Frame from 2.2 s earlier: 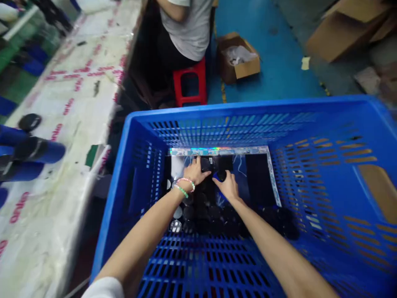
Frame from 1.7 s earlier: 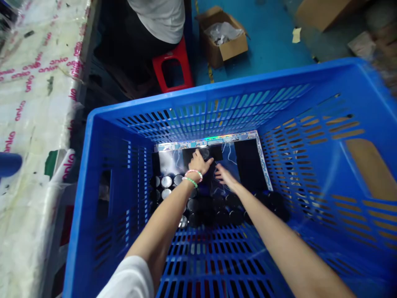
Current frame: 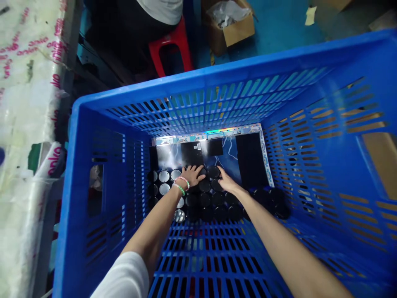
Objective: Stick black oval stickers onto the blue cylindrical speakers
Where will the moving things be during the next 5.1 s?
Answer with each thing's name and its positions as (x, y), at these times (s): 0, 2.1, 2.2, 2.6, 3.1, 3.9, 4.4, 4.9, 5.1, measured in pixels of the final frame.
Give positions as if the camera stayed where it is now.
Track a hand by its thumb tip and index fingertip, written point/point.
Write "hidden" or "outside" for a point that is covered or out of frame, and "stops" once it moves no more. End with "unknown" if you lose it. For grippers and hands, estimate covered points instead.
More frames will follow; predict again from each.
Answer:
left hand: (203, 176)/(201, 168) (227, 156)/(223, 149) (230, 158)/(228, 150) (235, 169)/(233, 162) (225, 173)/(221, 158) outside outside unknown
right hand: (214, 175)/(215, 170) (226, 170)/(228, 167) (229, 169)/(231, 167) (244, 168)/(244, 165) (241, 157)/(242, 157) outside outside outside outside

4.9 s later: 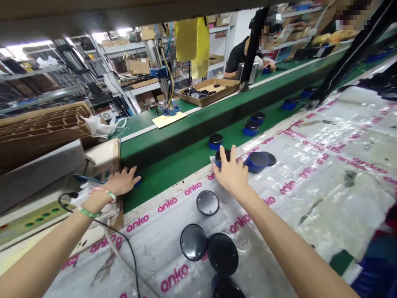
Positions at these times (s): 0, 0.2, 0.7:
blue cylindrical speaker with black top: (223, 158) (218, 158) (229, 209)
blue cylindrical speaker with black top: (143, 177) (148, 177) (184, 223)
right hand: (214, 165)/(222, 149) (217, 163)/(218, 151) (235, 201)/(233, 182)

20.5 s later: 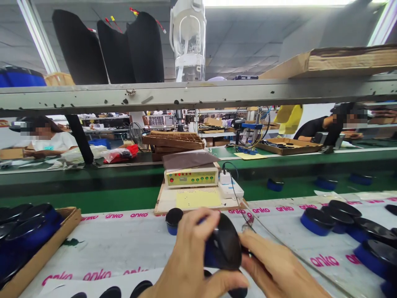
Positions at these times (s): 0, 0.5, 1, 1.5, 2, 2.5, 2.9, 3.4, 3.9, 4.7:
blue cylindrical speaker with black top: (221, 243) (219, 234) (217, 228) (194, 217) stops
blue cylindrical speaker with black top: (275, 185) (275, 185) (275, 185) (266, 180) (224, 225) (216, 246) (223, 246) (245, 245) (241, 254) (182, 238)
blue cylindrical speaker with black top: (317, 221) (317, 221) (317, 221) (317, 221) (317, 221) (317, 221) (317, 221) (317, 221) (317, 221) (264, 222)
thin black charging cable: (242, 212) (250, 215) (255, 217) (263, 213) (242, 203) (262, 217) (263, 224) (264, 227) (265, 230) (248, 201)

